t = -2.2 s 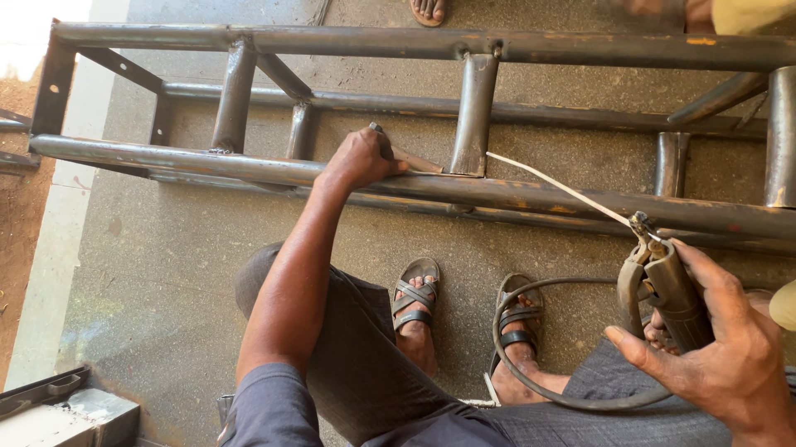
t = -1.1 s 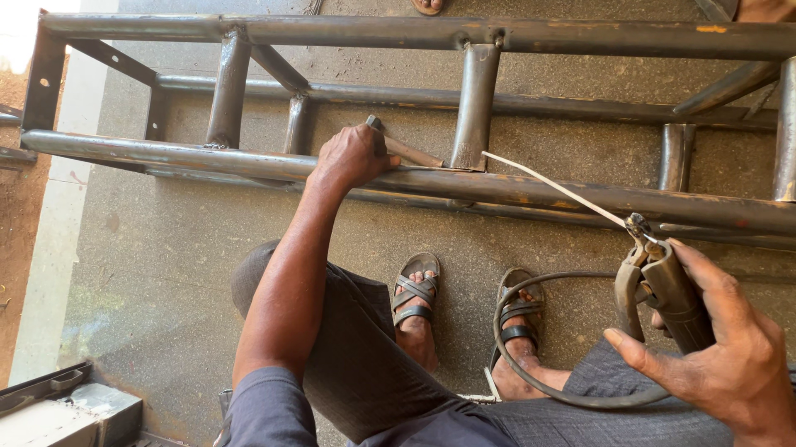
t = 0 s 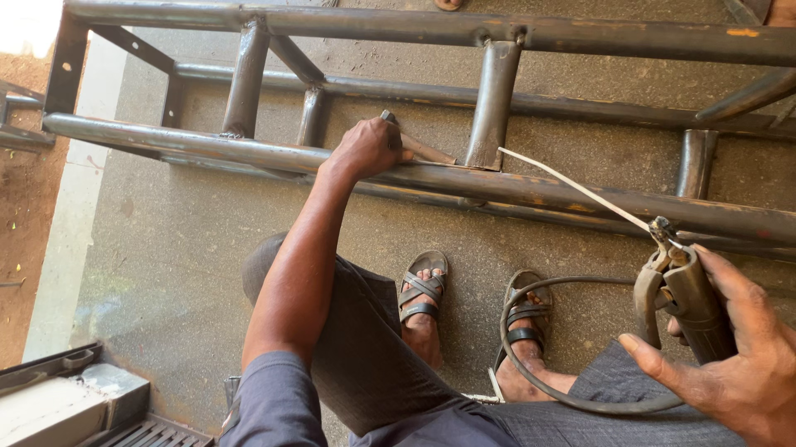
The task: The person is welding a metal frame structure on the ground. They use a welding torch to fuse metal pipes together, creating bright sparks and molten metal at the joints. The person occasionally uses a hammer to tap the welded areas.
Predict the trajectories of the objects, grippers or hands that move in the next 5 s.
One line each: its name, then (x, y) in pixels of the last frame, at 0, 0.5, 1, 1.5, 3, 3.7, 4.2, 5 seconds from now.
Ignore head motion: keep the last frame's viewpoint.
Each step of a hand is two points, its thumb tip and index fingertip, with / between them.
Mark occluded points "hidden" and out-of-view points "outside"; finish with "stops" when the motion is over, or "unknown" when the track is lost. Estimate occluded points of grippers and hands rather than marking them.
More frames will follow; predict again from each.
left hand: (409, 155)/(397, 148) (425, 160)/(411, 156) (411, 157)/(398, 152) (413, 158)/(400, 150) (414, 163)/(397, 158) stops
right hand: (628, 344)/(696, 253) (627, 339)/(700, 255) (626, 347)/(694, 262) (624, 347)/(692, 259) (629, 351)/(688, 263) (641, 348)/(704, 262) (634, 351)/(693, 265) (640, 358)/(703, 269)

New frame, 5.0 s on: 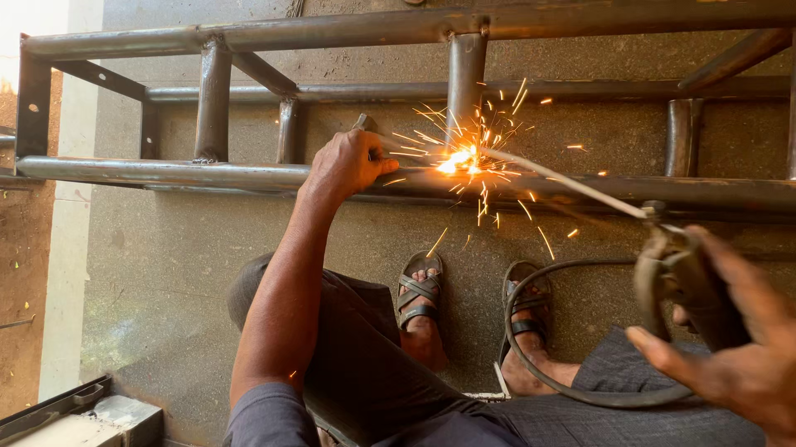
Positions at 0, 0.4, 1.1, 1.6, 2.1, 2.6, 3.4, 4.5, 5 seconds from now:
welding electrode holder with electrode: (682, 273) (667, 274) (664, 277) (679, 277) (666, 279) (664, 276) (663, 276) (608, 278) (610, 277)
left hand: (395, 165)/(377, 160) (393, 166)/(375, 162) (394, 169)/(375, 161) (395, 168)/(377, 163) (393, 170)/(376, 166) (395, 170)/(382, 153) (391, 169)/(378, 163) (379, 169)/(373, 160) (380, 169)/(374, 159)
right hand: (634, 336)/(690, 241) (626, 331)/(677, 241) (622, 336)/(674, 242) (634, 335)/(687, 239) (624, 333)/(675, 241) (626, 333)/(675, 240) (623, 330)/(674, 238) (584, 340)/(617, 239) (584, 340)/(587, 281)

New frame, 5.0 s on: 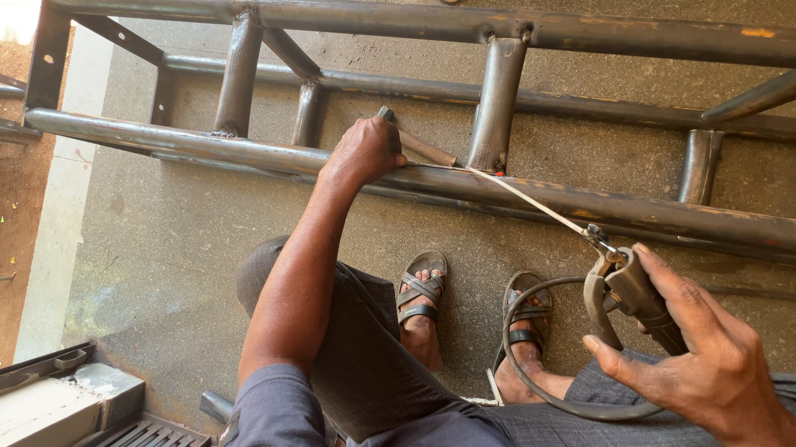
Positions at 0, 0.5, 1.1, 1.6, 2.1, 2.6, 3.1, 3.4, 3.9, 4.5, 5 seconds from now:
left hand: (402, 162)/(397, 151) (400, 158)/(395, 151) (395, 160)/(390, 152) (391, 160)/(386, 150) (391, 155)/(386, 148) (393, 156)/(386, 147) (391, 158)/(388, 151) (391, 147)/(383, 145) (394, 153)/(387, 144) stops
right hand: (595, 352)/(607, 293) (597, 351)/(641, 256) (597, 348)/(593, 300) (591, 350)/(631, 257) (596, 348)/(580, 331) (601, 354)/(598, 314) (593, 349)/(634, 253) (594, 346)/(610, 278) (595, 349)/(632, 266) (590, 348)/(629, 253) (588, 347)/(606, 272)

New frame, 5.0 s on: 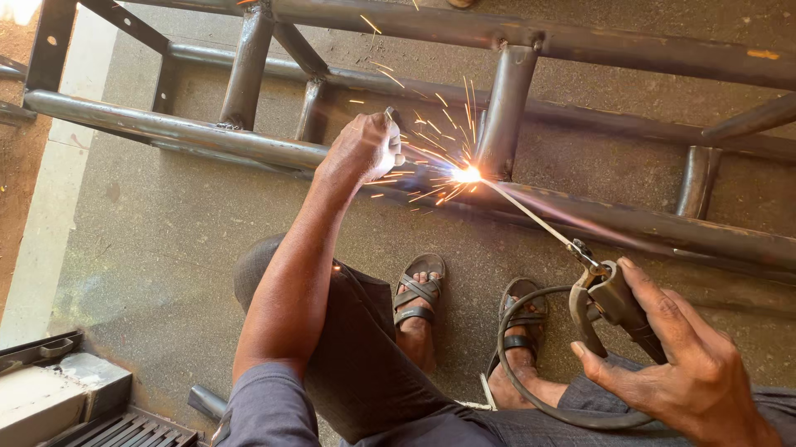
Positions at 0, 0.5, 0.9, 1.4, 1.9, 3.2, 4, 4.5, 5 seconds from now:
thin metal filler rod: (432, 168) (408, 134) (386, 103) stops
left hand: (400, 159)/(390, 154) (368, 120)/(360, 125) (365, 115)/(353, 121) stops
right hand: (584, 358)/(606, 284) (591, 352)/(642, 261) (594, 351)/(643, 261) (585, 353)/(630, 262) (588, 354)/(633, 262) (589, 356)/(634, 266) (591, 353)/(637, 264) stops

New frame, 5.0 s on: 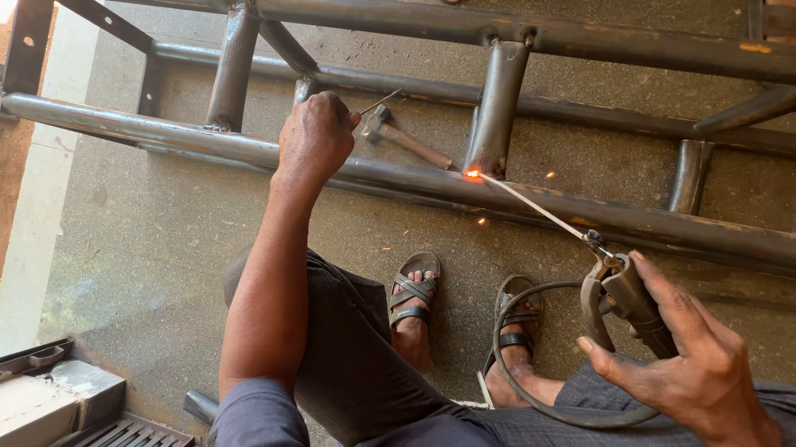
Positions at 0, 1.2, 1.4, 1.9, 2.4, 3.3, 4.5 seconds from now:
welding electrode holder with electrode: (624, 296) (611, 322) (607, 322) (606, 322) (605, 323) (618, 321) (620, 317)
thin metal filler rod: (379, 102) (500, 251) (501, 248) (506, 246) (508, 249) (518, 246) (524, 245)
left hand: (358, 115)/(346, 121) (522, 298)/(537, 306) (521, 297)/(536, 305) (523, 295)/(538, 306) (524, 297)/(537, 306) (532, 300)/(544, 309) (536, 301)/(546, 310)
right hand: (590, 352)/(638, 264) (563, 341)/(621, 281) (560, 343)/(614, 281) (561, 341)/(614, 280) (561, 340)/(617, 281) (568, 350)/(625, 282) (572, 343)/(623, 278)

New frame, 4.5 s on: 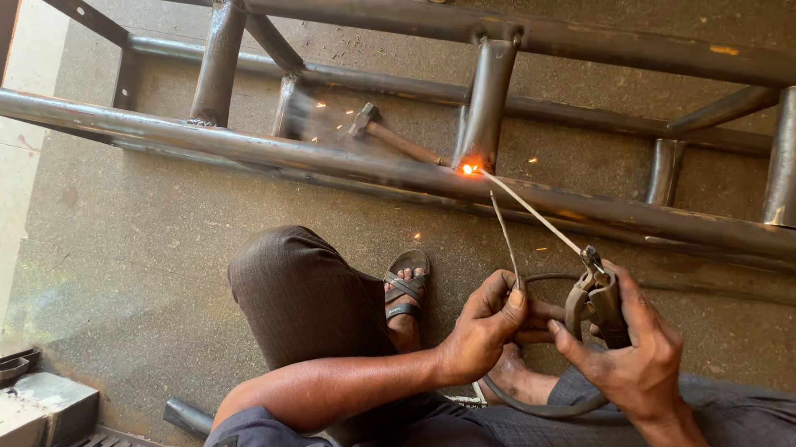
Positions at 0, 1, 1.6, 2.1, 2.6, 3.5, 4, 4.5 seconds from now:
welding electrode holder with electrode: (598, 302) (595, 300) (599, 301) (598, 300) (600, 298) (597, 297) (598, 293) (614, 291)
thin metal filler rod: (506, 235) (504, 232) (508, 234) (509, 233) (511, 231) (511, 231) (513, 230) (527, 233)
right hand: (554, 329)/(600, 264) (552, 328)/(603, 260) (553, 332)/(601, 266) (555, 325)/(604, 258) (554, 322)/(604, 261) (554, 322)/(599, 258) (561, 324)/(599, 261) (566, 314)/(613, 255)

